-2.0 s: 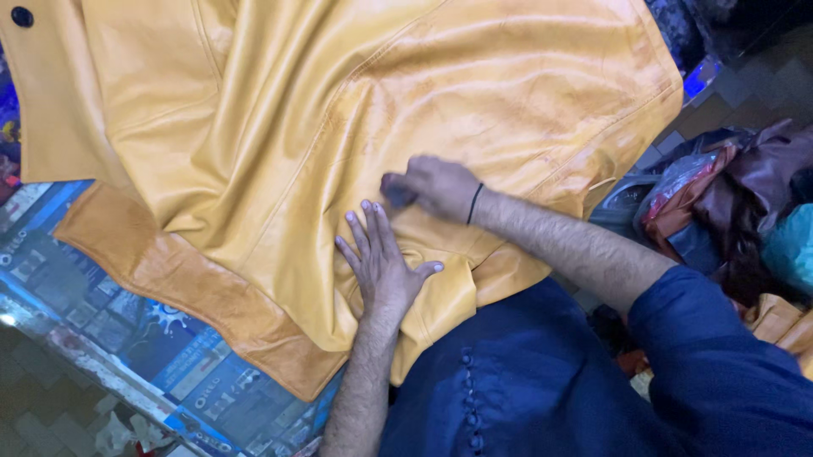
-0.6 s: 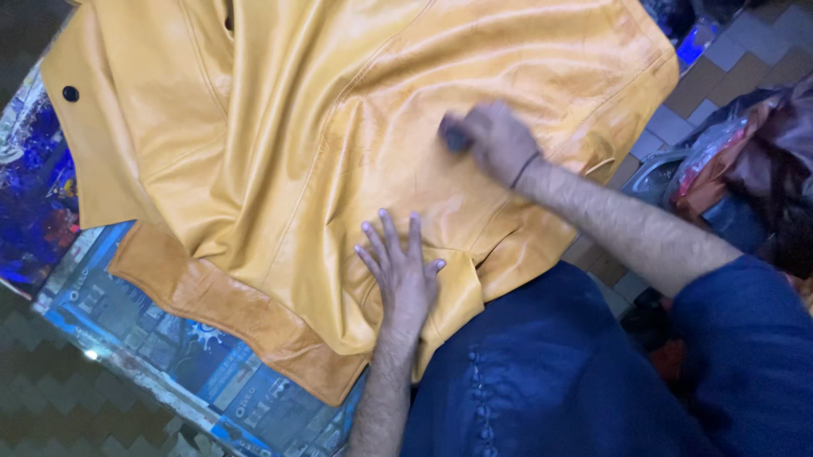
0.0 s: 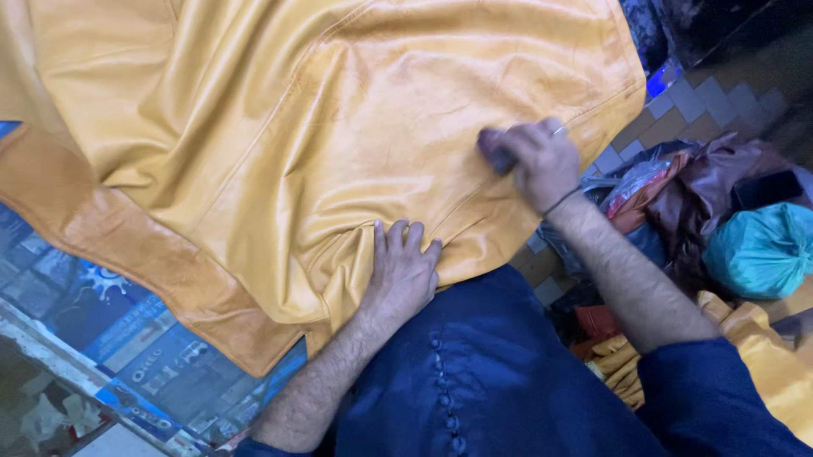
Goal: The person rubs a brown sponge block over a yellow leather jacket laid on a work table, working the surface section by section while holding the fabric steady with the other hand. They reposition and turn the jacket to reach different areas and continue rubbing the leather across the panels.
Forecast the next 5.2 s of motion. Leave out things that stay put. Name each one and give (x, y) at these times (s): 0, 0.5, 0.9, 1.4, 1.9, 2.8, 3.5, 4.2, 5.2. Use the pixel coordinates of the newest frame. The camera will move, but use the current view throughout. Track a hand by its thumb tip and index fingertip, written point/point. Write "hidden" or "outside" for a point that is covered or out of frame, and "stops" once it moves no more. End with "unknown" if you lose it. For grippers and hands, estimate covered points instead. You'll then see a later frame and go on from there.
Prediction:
brown sponge block: (495, 150) (450, 173) (428, 224) (474, 160) (447, 71) (377, 124) (373, 112) (414, 183) (374, 142)
yellow leather jacket: (305, 108) (314, 112) (313, 123) (307, 106) (315, 88) (282, 73) (314, 57) (313, 66) (321, 66)
left hand: (432, 273)/(436, 240) (446, 287)/(432, 250) (450, 285)/(434, 245) (450, 278)/(435, 242) (449, 266)/(431, 237) (368, 238)/(344, 210) (390, 232)/(370, 235) (398, 234)/(384, 230) (402, 247)/(388, 239)
right hand: (487, 200)/(463, 188) (467, 201)/(445, 186) (459, 211)/(429, 202) (505, 161)/(486, 137) (449, 105)/(437, 84) (377, 115)/(365, 99) (369, 111)/(352, 98) (417, 173)/(407, 193) (396, 154)/(371, 149)

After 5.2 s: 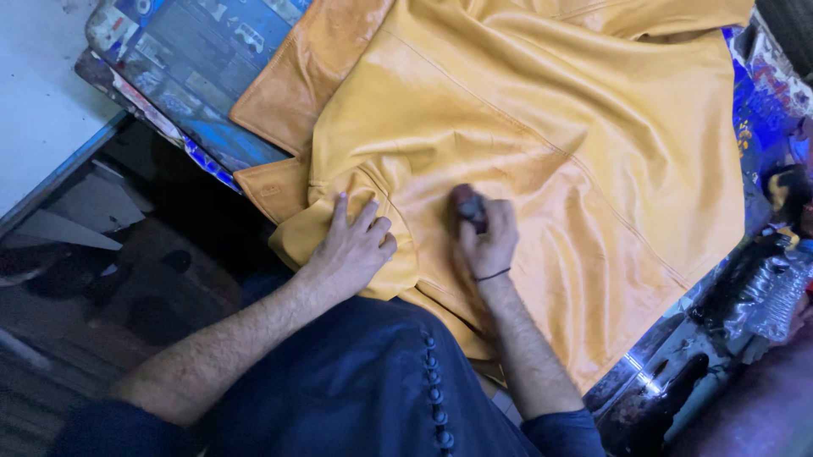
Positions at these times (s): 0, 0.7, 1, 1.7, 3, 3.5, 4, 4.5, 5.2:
brown sponge block: (469, 206) (415, 202) (457, 176) (516, 169) (593, 283) (568, 250) (579, 178) (615, 189) (632, 242)
yellow leather jacket: (533, 152) (534, 144) (530, 147) (530, 168) (531, 175) (514, 170) (513, 148) (517, 150) (507, 161)
left hand: (384, 252)/(386, 237) (382, 257)/(384, 245) (388, 282)/(384, 265) (382, 286)/(381, 270) (334, 82)/(339, 66) (352, 42)/(378, 51) (407, 82)/(425, 86) (401, 108)/(419, 102) (359, 66)/(381, 8)
right hand: (461, 226)/(464, 204) (439, 209)/(431, 189) (463, 194)/(455, 176) (503, 191)/(503, 169) (604, 282)/(614, 276) (591, 258)/(594, 254) (587, 168)/(609, 191) (630, 177)/(644, 206) (654, 235)/(674, 266)

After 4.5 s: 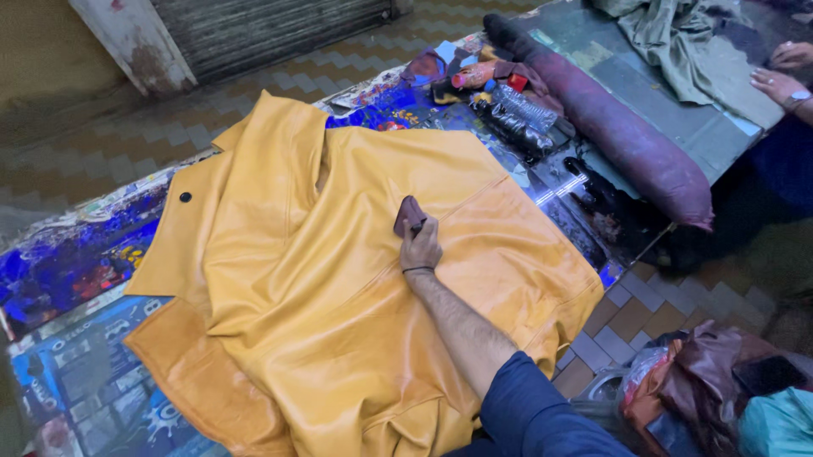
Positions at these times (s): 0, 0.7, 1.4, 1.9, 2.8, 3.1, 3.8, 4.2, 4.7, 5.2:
brown sponge block: (409, 217) (453, 207) (445, 244) (433, 352) (617, 222) (601, 197) (596, 210) (611, 219) (606, 230) (598, 217)
yellow leather jacket: (362, 279) (368, 290) (380, 293) (385, 285) (378, 297) (378, 300) (388, 309) (394, 301) (390, 301) (395, 291)
left hand: (303, 366)/(304, 344) (259, 394)/(222, 367) (384, 363)/(341, 333) (364, 371)/(340, 337) (381, 384)/(343, 349) (376, 382)/(341, 355) (375, 378)/(337, 359) (371, 372)/(352, 352) (378, 370)/(345, 341) (399, 380)/(367, 338)
right hand: (402, 207)/(426, 200) (450, 194)/(476, 184) (453, 238)/(454, 222) (438, 342)/(412, 342) (615, 223)/(618, 208) (601, 199)/(604, 186) (613, 212)/(611, 202) (630, 222)/(620, 217) (613, 234)/(604, 227) (592, 212)/(592, 204)

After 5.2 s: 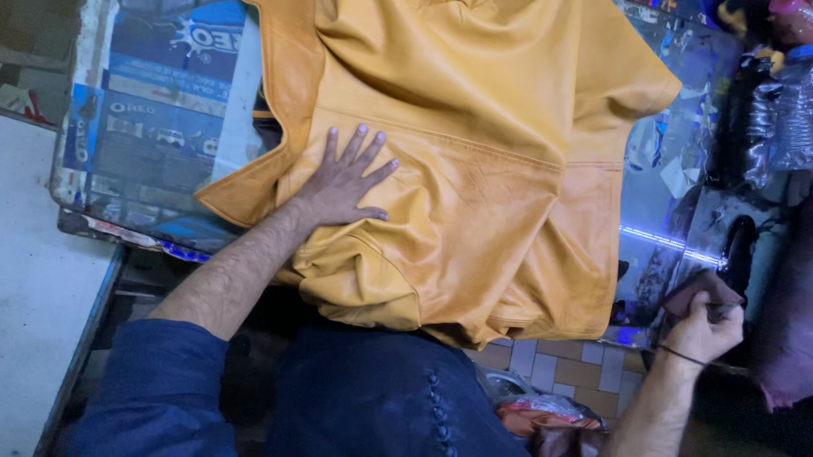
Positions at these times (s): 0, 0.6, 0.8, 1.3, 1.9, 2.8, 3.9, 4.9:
brown sponge block: (700, 296) (507, 208) (477, 207) (373, 161) (322, 139) (346, 142) (476, 204) (356, 172)
yellow leather jacket: (457, 152) (446, 148) (431, 135) (422, 125) (427, 138) (431, 139) (447, 146) (459, 135)
left hand: (386, 219)/(396, 163) (374, 229)/(389, 183) (348, 226)/(358, 189) (292, 124)/(292, 88) (279, 142)/(279, 108) (276, 125)/(280, 81) (265, 160)/(244, 110) (309, 215)/(286, 177)
right hand: (702, 286)/(714, 280) (522, 208)/(519, 196) (484, 205)/(496, 196) (378, 169)/(383, 154) (358, 153)/(365, 130) (345, 159)/(352, 133) (476, 197)/(480, 184) (354, 171)/(353, 158)

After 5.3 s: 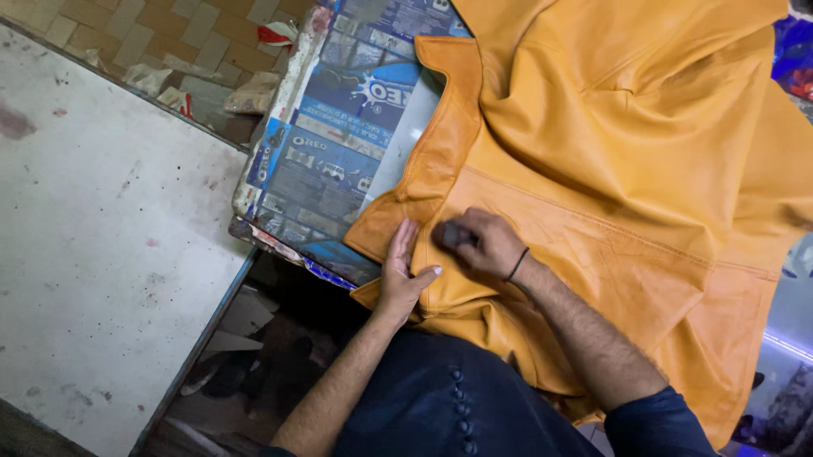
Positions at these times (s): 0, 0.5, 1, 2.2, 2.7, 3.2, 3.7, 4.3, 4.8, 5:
brown sponge block: (451, 235) (484, 213) (452, 222) (603, 247) (604, 240) (594, 237) (504, 300) (465, 288) (482, 312) (559, 275)
yellow leather jacket: (603, 209) (608, 201) (585, 192) (601, 217) (610, 222) (607, 225) (602, 239) (596, 236) stops
left hand: (439, 270)/(409, 220) (440, 249)/(420, 226) (447, 250)/(423, 224) (494, 360)/(494, 318) (508, 364)/(491, 347) (482, 341)/(471, 316) (439, 314)/(419, 259) (425, 306)/(413, 260) (421, 309)/(409, 259) (414, 300)/(396, 253)
right hand: (462, 239)/(458, 220) (480, 217)/(486, 198) (457, 221)/(469, 206) (627, 241)/(610, 225) (617, 230)/(598, 218) (602, 228)/(591, 214) (511, 308)/(508, 286) (480, 286)/(471, 275) (511, 310)/(502, 291) (542, 300)/(544, 279)

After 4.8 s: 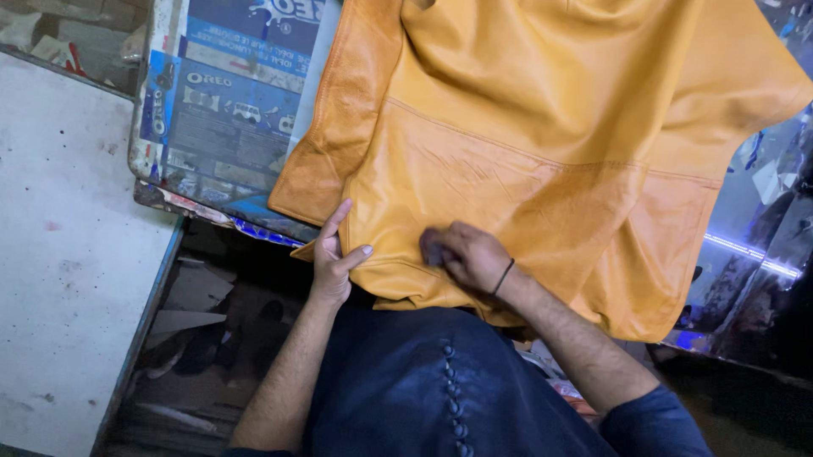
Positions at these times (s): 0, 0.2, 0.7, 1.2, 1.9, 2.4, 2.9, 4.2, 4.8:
brown sponge block: (434, 246) (508, 198) (408, 213) (490, 170) (611, 133) (618, 120) (586, 121) (599, 140) (506, 264)
yellow leather jacket: (540, 152) (542, 154) (545, 151) (539, 152) (549, 136) (551, 124) (535, 120) (549, 126) (537, 148)
left hand: (370, 252)/(350, 201) (360, 244)/(335, 196) (356, 240)/(325, 196) (354, 238)/(329, 196) (377, 178)/(371, 170) (362, 192)/(345, 173) (393, 238)/(399, 212) (421, 241)/(439, 171) (436, 286)/(466, 238)
right hand: (463, 240)/(453, 222) (493, 225)/(493, 204) (435, 201)/(415, 186) (480, 205)/(471, 185) (618, 126)/(631, 115) (628, 107)/(635, 90) (610, 108)/(607, 92) (613, 131)/(585, 125) (516, 260)/(497, 247)

